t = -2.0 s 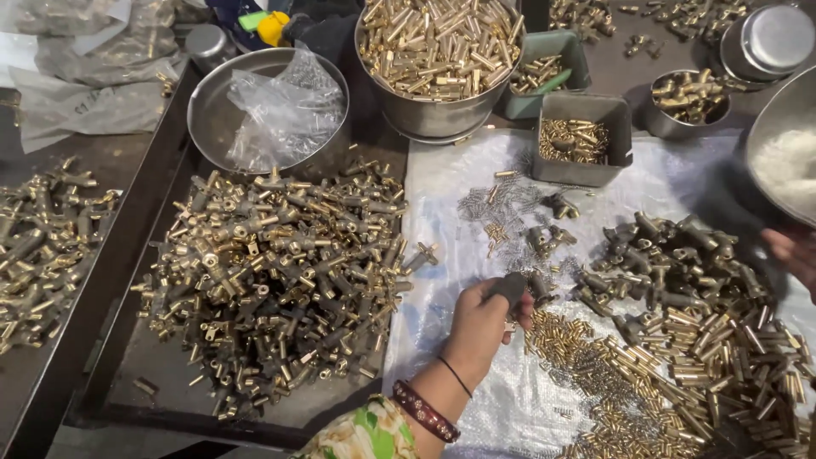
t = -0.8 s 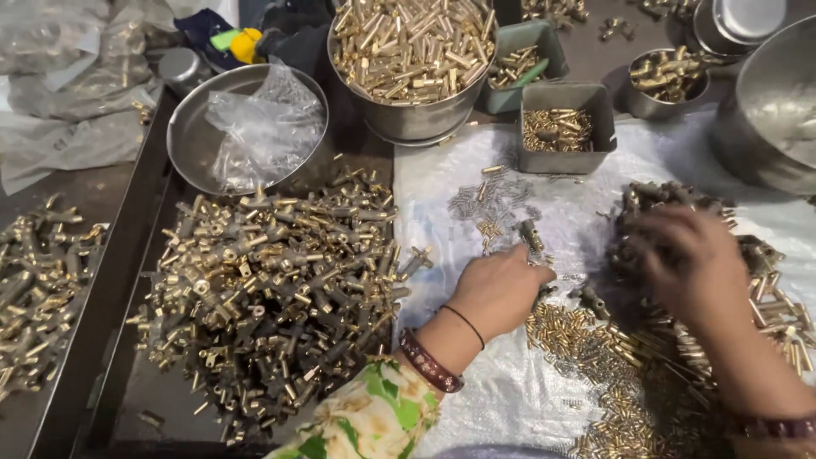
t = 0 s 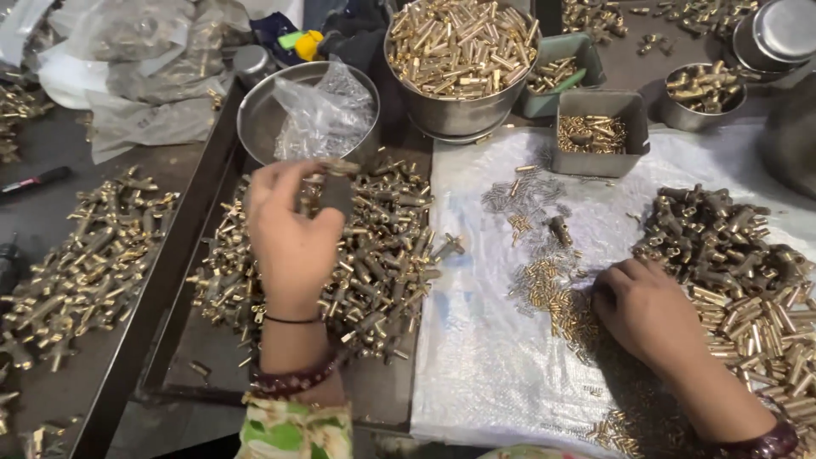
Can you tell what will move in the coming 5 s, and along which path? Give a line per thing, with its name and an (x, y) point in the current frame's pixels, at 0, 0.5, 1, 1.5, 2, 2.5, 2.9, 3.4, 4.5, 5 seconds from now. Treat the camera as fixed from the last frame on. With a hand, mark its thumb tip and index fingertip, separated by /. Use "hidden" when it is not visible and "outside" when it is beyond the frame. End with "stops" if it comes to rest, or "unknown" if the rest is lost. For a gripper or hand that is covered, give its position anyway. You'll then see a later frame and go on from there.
handful of brass valve fittings: hidden hidden (601, 356) (603, 344) (592, 329) (594, 336) (610, 354) (598, 364) (581, 335) (586, 345)
left hand: (333, 208)/(322, 169) (557, 319)/(574, 280) (609, 377)/(622, 352) (601, 371)/(630, 346) (600, 349)/(619, 334) (597, 360)/(616, 341) (614, 379)/(625, 357) (614, 337)/(617, 364) (574, 303)/(594, 323) (590, 310)/(604, 332)
right hand: (599, 300)/(603, 284) (665, 329)/(668, 309) (633, 360)/(630, 346) (690, 340)/(689, 323) (690, 341)/(688, 313) (687, 337)/(684, 322) (659, 351)/(643, 337) (641, 378)/(637, 358) (622, 337)/(623, 318) (617, 344)/(620, 329)

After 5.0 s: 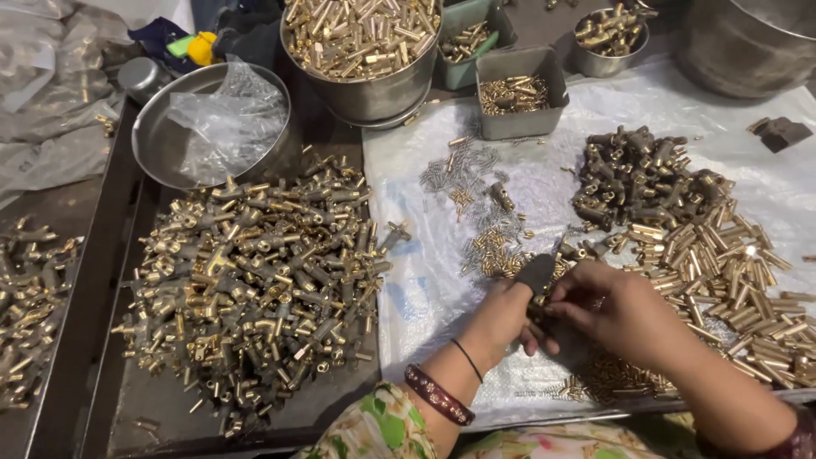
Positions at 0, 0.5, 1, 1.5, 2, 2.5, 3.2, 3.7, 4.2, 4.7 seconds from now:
handful of brass valve fittings: (538, 310) (532, 285) (524, 282) (536, 288) (532, 285) (551, 297) (556, 300) (531, 299) (520, 290) (520, 287)
left hand: (537, 274)/(553, 294) (535, 287)/(547, 262) (536, 296)/(547, 272) (549, 308)/(556, 281) (542, 306)/(556, 280) (552, 321)/(563, 289) (560, 326)/(572, 317) (533, 269)/(548, 282) (520, 250)/(543, 280) (518, 251)/(539, 277)
right hand: (566, 303)/(566, 288) (581, 262)/(583, 247) (565, 266)/(567, 251) (575, 285)/(571, 275) (645, 240)/(650, 225) (598, 271)/(586, 249) (600, 292)/(590, 249) (585, 270)/(573, 254) (576, 274)/(570, 256) (571, 270)/(576, 257)

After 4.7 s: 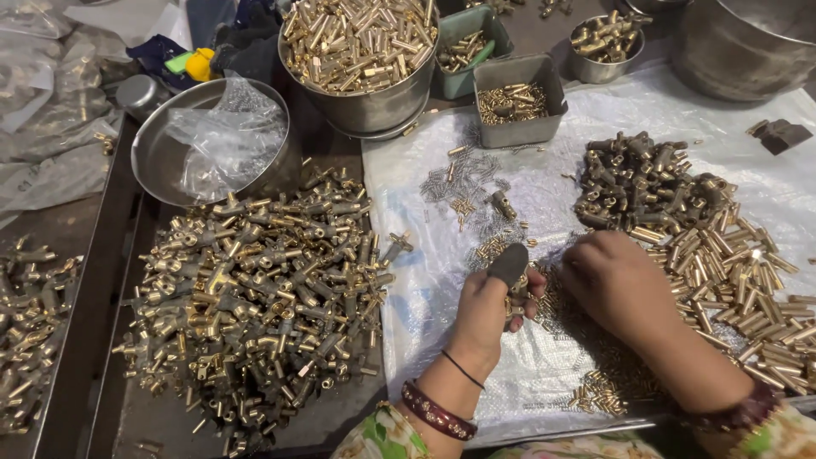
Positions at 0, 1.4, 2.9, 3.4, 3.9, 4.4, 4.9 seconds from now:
handful of brass valve fittings: (518, 295) (518, 318) (542, 302) (544, 300) (538, 309) (550, 315) (550, 318)
left hand: (514, 258)/(536, 284) (530, 281)/(538, 307) (566, 323)/(567, 301) (560, 317)/(566, 295) (562, 319)/(570, 306) (558, 337)/(570, 319) (558, 342)/(571, 328)
right hand: (568, 276)/(573, 263) (623, 264)/(621, 245) (575, 297)/(569, 282) (605, 282)/(604, 270) (626, 260)/(627, 244) (583, 300)/(571, 289) (576, 309)/(566, 297)

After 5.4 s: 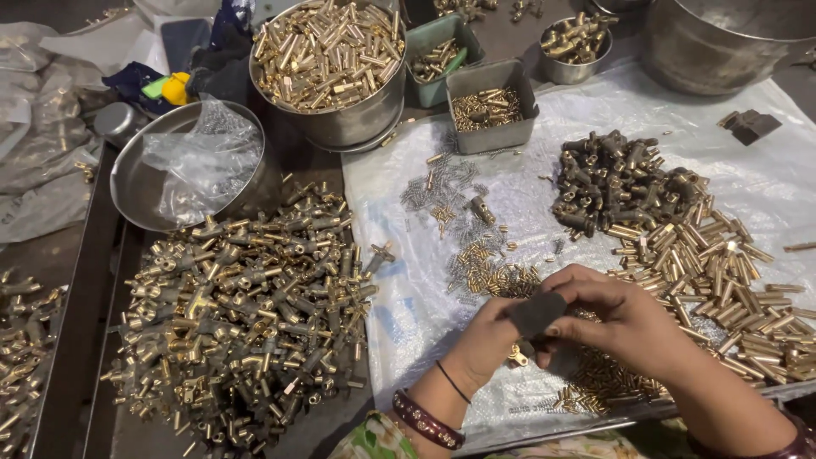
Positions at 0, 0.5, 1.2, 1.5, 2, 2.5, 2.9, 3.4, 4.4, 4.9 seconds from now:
handful of brass valve fittings: (525, 344) (512, 320) (508, 323) (520, 343) (521, 337) (496, 294) (511, 284) (520, 300) (517, 299) (528, 299)
left hand: (546, 322)/(558, 332) (514, 273)/(540, 306) (506, 274)/(529, 298) (534, 305)/(555, 317) (547, 317)/(558, 321) (501, 286)/(513, 256) (527, 294)/(531, 272) (544, 310)/(539, 284) (538, 309)/(540, 280) (543, 314)/(551, 298)
right hand: (562, 322)/(550, 310) (569, 287)/(567, 270) (539, 310)/(536, 292) (558, 309)/(562, 292) (584, 243)/(593, 223) (546, 282)/(534, 267) (571, 287)/(559, 250) (565, 291)/(558, 276) (595, 240)/(584, 221) (574, 282)/(560, 270)

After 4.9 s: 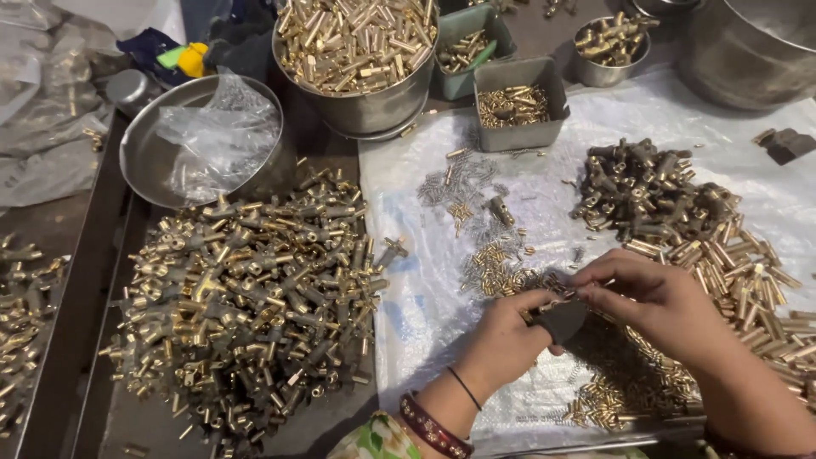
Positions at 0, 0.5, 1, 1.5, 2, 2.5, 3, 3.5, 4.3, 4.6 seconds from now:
handful of brass valve fittings: (548, 306) (552, 314) (543, 318) (533, 337) (525, 330) (526, 335) (523, 342) (368, 271) (151, 255) hidden
left hand: (564, 324)/(573, 307) (566, 338)/(571, 316) (561, 334)/(574, 313) (550, 294)/(570, 314) (522, 269)/(551, 305) (523, 282)/(547, 288) (530, 295)/(547, 303) (366, 253)/(367, 227) (165, 260)/(140, 231) (178, 257)/(132, 221)
right hand: (599, 292)/(584, 279) (593, 287)/(581, 277) (573, 305)/(566, 293) (617, 273)/(603, 264) (588, 286)/(585, 270) (561, 315)/(556, 297) (556, 329)/(554, 309) (568, 333)/(570, 314) (660, 275)/(663, 257) (635, 249)/(641, 220)

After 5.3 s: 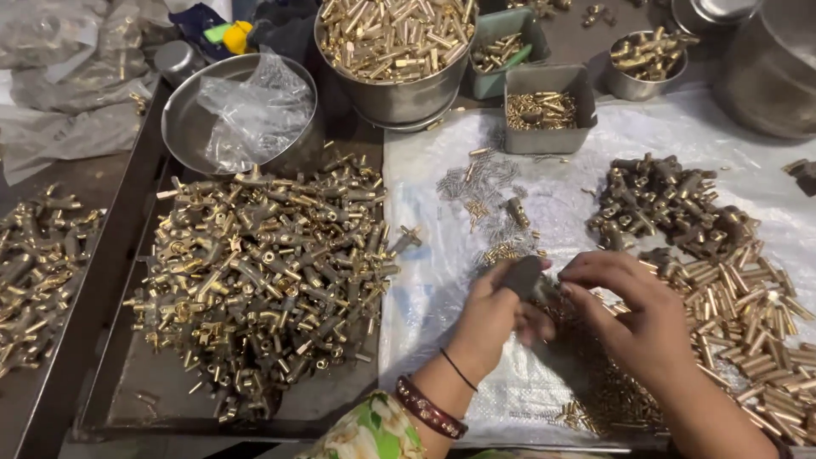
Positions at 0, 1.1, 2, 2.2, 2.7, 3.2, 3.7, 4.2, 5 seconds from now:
handful of brass valve fittings: (546, 296) (543, 309) (553, 315) (547, 306) (556, 323) (549, 334) (543, 310) (550, 313) (565, 336)
left hand: (528, 277)/(546, 280) (545, 335)/(557, 304) (548, 330)/(569, 329) (552, 328)/(570, 320) (546, 344)/(561, 312) (551, 350)/(554, 327) (551, 330)/(561, 303) (546, 339)/(552, 305) (573, 361)/(586, 347)
right hand: (581, 288)/(581, 271) (591, 309)/(578, 295) (597, 321)/(586, 308) (597, 325)/(585, 311) (592, 325)/(585, 305) (581, 341)/(572, 321) (640, 286)/(634, 262) (601, 318)/(591, 301) (593, 325)/(581, 315)

